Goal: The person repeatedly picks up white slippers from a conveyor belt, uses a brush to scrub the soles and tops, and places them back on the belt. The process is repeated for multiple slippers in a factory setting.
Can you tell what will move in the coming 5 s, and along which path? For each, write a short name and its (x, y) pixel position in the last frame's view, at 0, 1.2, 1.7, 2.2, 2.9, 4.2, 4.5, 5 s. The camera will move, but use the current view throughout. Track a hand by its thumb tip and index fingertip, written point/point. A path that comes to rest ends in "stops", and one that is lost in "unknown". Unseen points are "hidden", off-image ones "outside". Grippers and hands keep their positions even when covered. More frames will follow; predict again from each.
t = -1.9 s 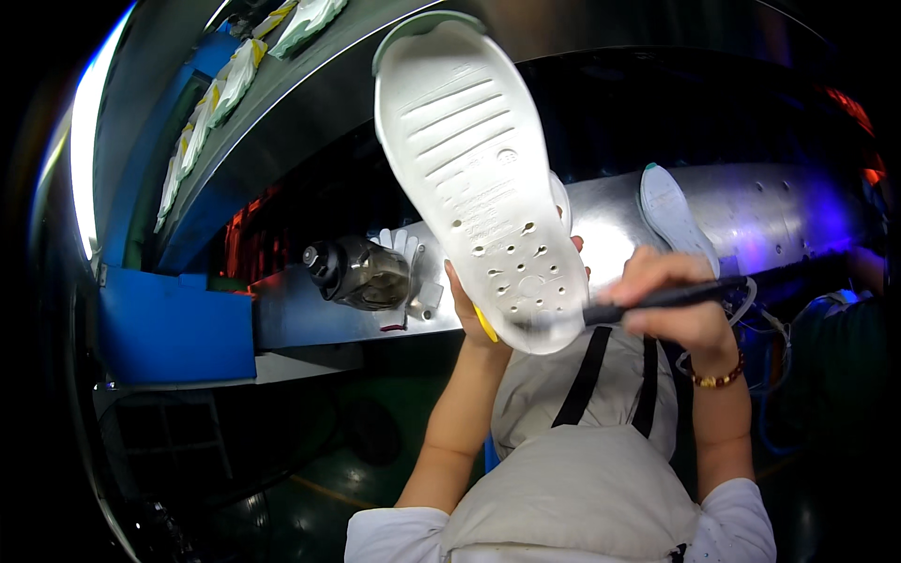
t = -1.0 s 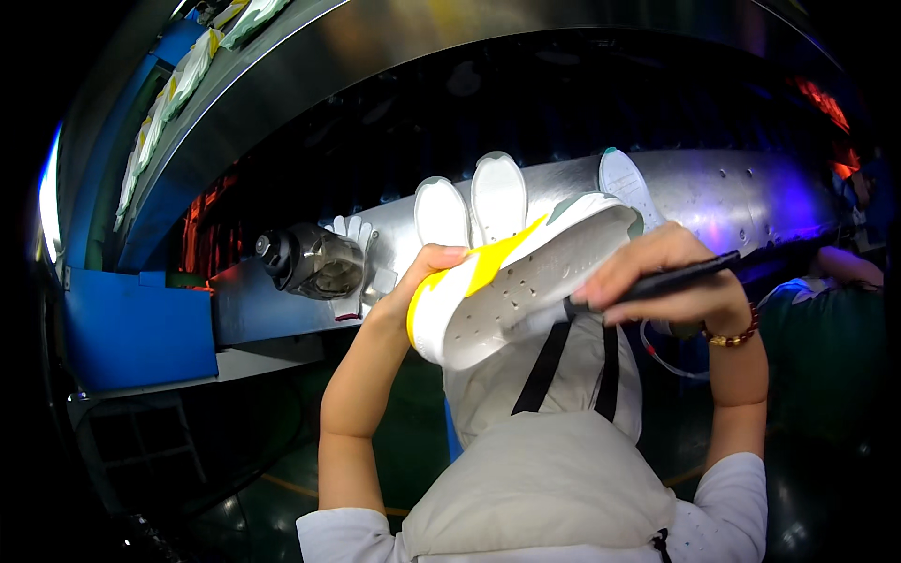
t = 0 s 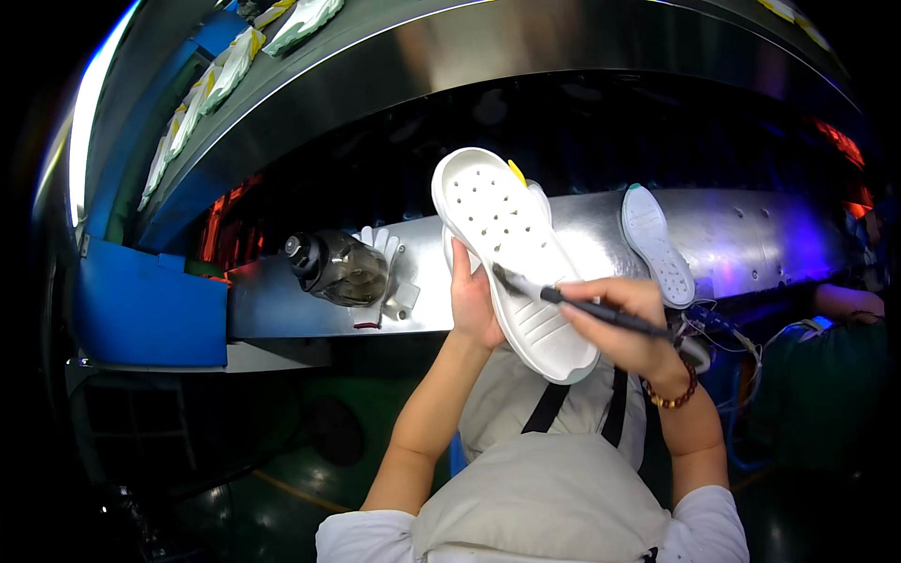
black-handled brush: (584, 305) (593, 323) (627, 320) (634, 347) (665, 332) (683, 274) (662, 265) (660, 273)
white and yellow slipper sole: (514, 263) (511, 191) (562, 201) (580, 288) (539, 292) (532, 139) outside outside
left hand: (450, 241)/(522, 219) (417, 273)/(514, 212) (463, 250)/(522, 223) (531, 259)/(550, 273) (479, 263)/(501, 283) (422, 158)/(487, 137) outside outside
right hand: (570, 313)/(566, 292) (593, 344)/(591, 319) (610, 345)/(603, 326) (614, 364)/(603, 350) (648, 342)/(641, 331) (681, 286)/(679, 275) (668, 269)/(664, 259) (657, 277)/(661, 260)

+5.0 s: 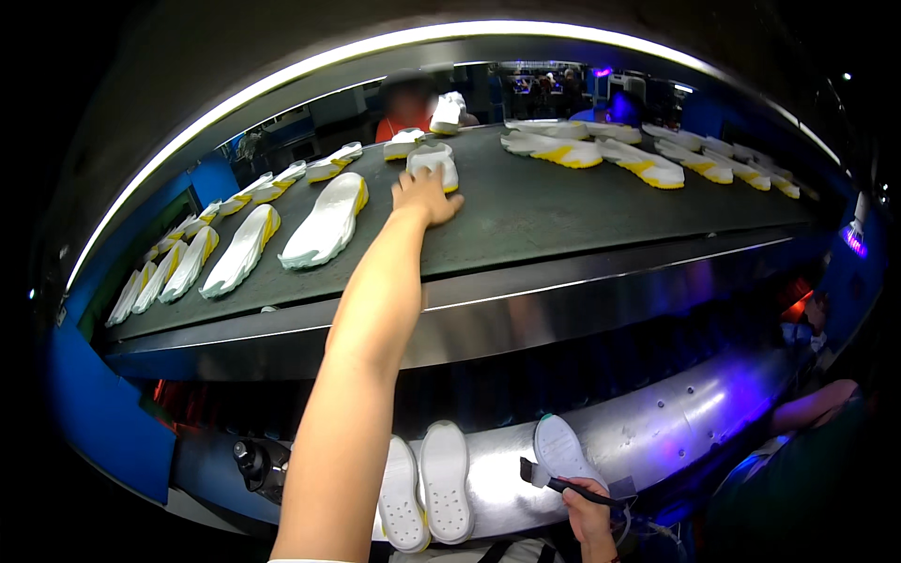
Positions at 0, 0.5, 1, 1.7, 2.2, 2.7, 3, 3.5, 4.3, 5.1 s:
black-handled brush: (566, 487) (583, 485) (577, 495) (498, 515) (508, 526) (523, 517) (529, 527) (507, 533) (535, 559) (556, 538)
white and yellow slipper sole: (432, 166) (421, 253) (468, 502) (475, 499) (469, 518) (435, 491) (411, 478) (420, 460) (489, 503) (456, 517)
left hand: (453, 191)/(435, 156) (393, 238)/(385, 233) (402, 469)/(481, 468) (419, 481)/(472, 467) (405, 483)/(471, 465) (365, 473)/(436, 443) (335, 465)/(406, 428) (360, 497)/(430, 443) (426, 494)/(470, 486) (370, 472)/(418, 487)
right hand: (563, 491)/(567, 476) (585, 487)/(588, 475) (586, 496)/(583, 481) (481, 515)/(482, 502) (487, 535)/(483, 521) (509, 542)/(503, 525) (517, 546)/(511, 531) (500, 549)/(496, 532) outside (550, 551)/(539, 541)

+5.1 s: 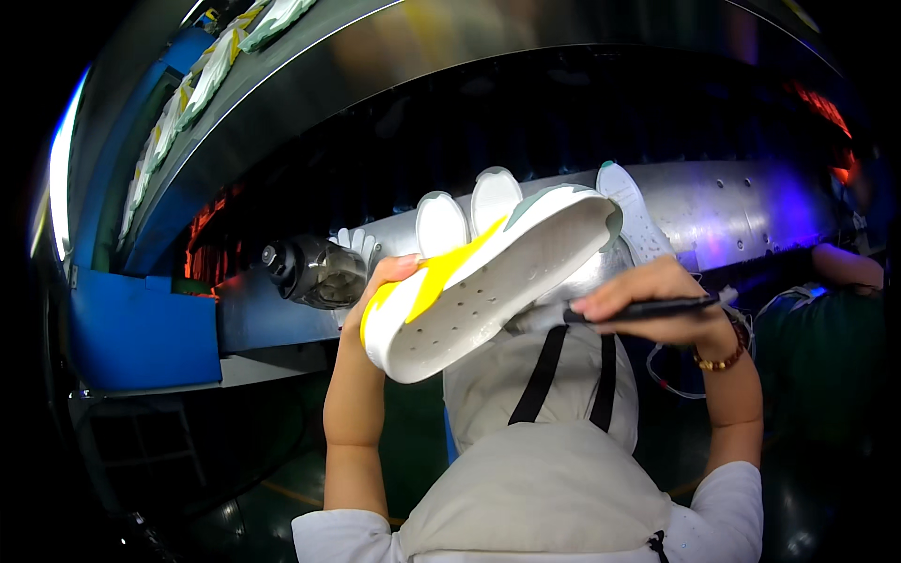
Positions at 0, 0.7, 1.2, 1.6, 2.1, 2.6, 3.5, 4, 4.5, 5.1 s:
black-handled brush: (612, 312) (577, 378) (599, 292) (593, 286) (584, 316) (602, 301) (641, 285) (662, 280) (604, 224) (641, 235)
white and yellow slipper sole: (490, 281) (464, 256) (450, 240) (451, 183) (503, 164) (559, 231) (519, 274) (492, 265) (523, 225) (413, 7)
left hand: (385, 241)/(444, 251) (394, 229)/(473, 191) (365, 232)/(449, 174) (359, 241)/(447, 165) (421, 236)/(481, 195) (496, 207)/(545, 219) (450, 238)/(473, 256) (388, 258)/(435, 264) (450, 231)/(499, 229) (312, 35)/outside
right hand: (604, 331)/(592, 314) (562, 369)/(550, 360) (582, 317)/(575, 296) (600, 299)/(595, 276) (575, 328)/(565, 310) (600, 329)/(587, 312) (634, 310)/(625, 300) (651, 304)/(645, 286) (598, 246)/(591, 228) (646, 240)/(643, 224)

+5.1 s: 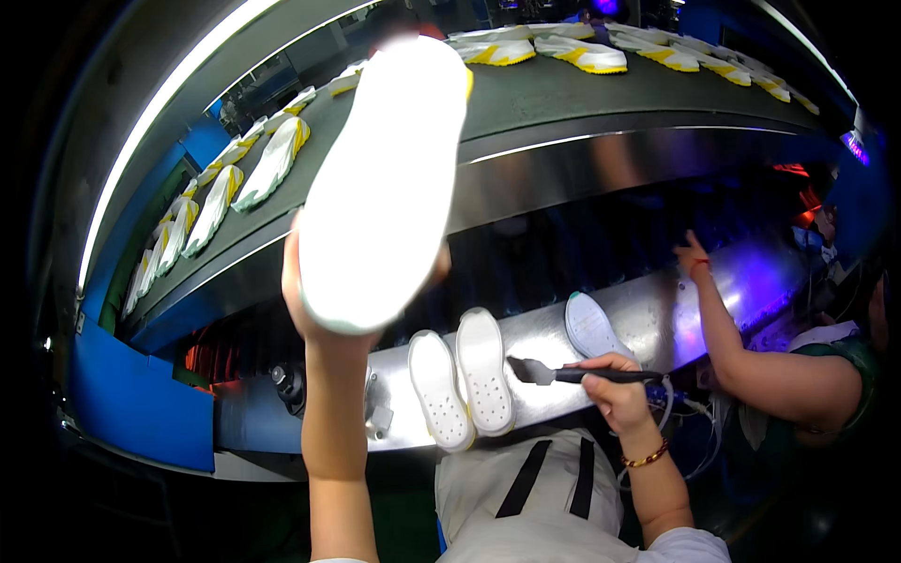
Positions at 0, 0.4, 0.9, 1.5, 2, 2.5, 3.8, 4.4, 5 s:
black-handled brush: (584, 374) (590, 361) (595, 370) (601, 364) (627, 362) (553, 334) (553, 403) (543, 401) (565, 416)
white and yellow slipper sole: (384, 183) (341, 134) stops
white and yellow slipper sole: (493, 52) (493, 52) (481, 52) (471, 105) (499, 364) (527, 394) (454, 361) (436, 325) (470, 315)
left hand: (301, 225)/(360, 179) (472, 42)/(449, 69) (515, 72)/(506, 44) (441, 105)/(431, 110) (425, 357)/(503, 334) (472, 384)/(531, 370) (392, 369)/(455, 323) (387, 371)/(452, 312) (425, 355)/(476, 320)
right hand: (589, 378)/(586, 365) (589, 370)/(589, 355) (587, 379)/(590, 364) (599, 371)/(600, 357) (634, 370)/(633, 349) (540, 341)/(539, 330) (547, 419)/(537, 403) (544, 417)/(536, 397) (558, 435)/(546, 423)

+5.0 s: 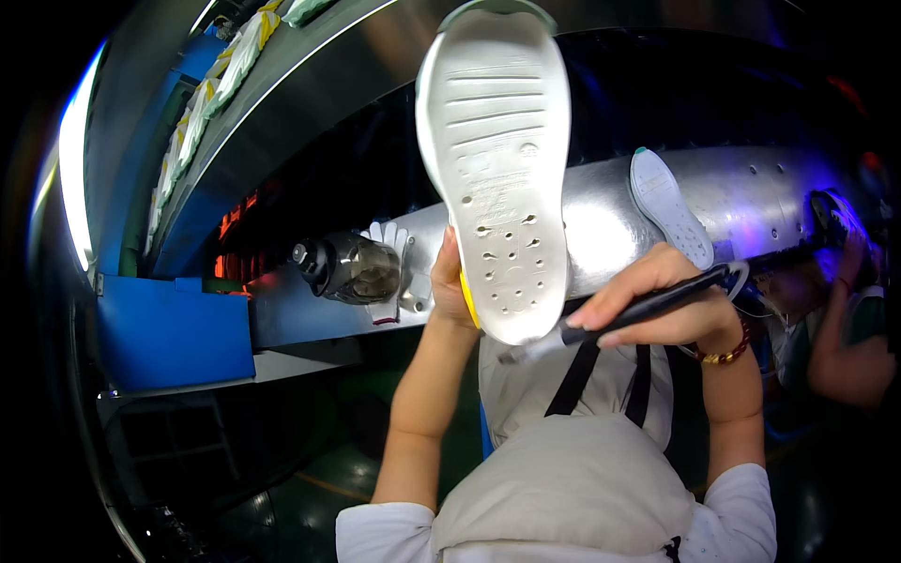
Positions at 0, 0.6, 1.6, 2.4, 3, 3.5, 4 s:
black-handled brush: (619, 315) (646, 323) (604, 270) (639, 338) (627, 317) (654, 329) (666, 295)
white and yellow slipper sole: (500, 172) (556, 285) (534, 257) (480, 221) (517, 154) (597, 229) (597, 271)
left hand: (441, 225)/(509, 180) (522, 254)/(548, 265) (462, 225)/(535, 194) (393, 217)/(490, 164) (451, 238)/(507, 193) (520, 212)/(572, 219) (554, 238)/(561, 265)
right hand: (607, 339)/(594, 321) (624, 346)/(607, 334) (596, 284)/(590, 264) (621, 355)/(611, 332) (617, 342)/(609, 316) (636, 348)/(624, 335) (663, 316)/(651, 306)

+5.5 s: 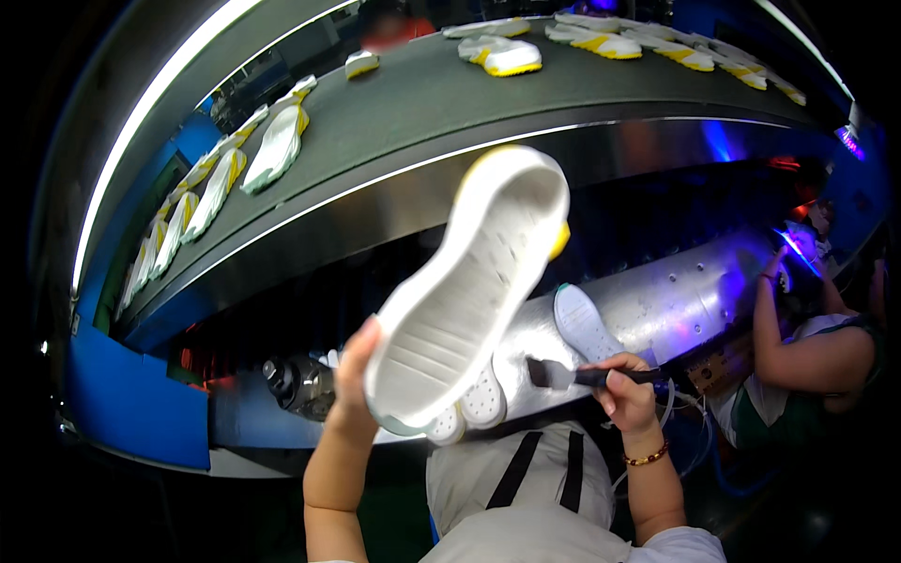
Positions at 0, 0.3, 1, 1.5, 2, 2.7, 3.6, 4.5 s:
black-handled brush: (595, 376) (575, 363) (590, 373) (625, 347) (583, 334) (576, 344) (592, 387) (575, 382)
white and yellow slipper sole: (469, 289) (359, 101) stops
white and yellow slipper sole: (500, 55) (500, 55) (518, 72) (483, 260) (534, 382) (522, 381) (473, 337) (480, 285)
left hand: (375, 319)/(420, 302) (324, 132)/(381, 111) (522, 76)/(504, 77) (398, 336)/(469, 293) (477, 366)/(549, 355) (464, 362)/(530, 344) (407, 347)/(478, 301) (441, 341)/(496, 305)
right hand: (600, 383)/(591, 376) (589, 365)/(580, 358) (586, 376)/(586, 364) (626, 352)/(626, 340) (578, 337)/(576, 327) (560, 366)/(555, 353) (581, 415)/(575, 399) (573, 398)/(566, 381)

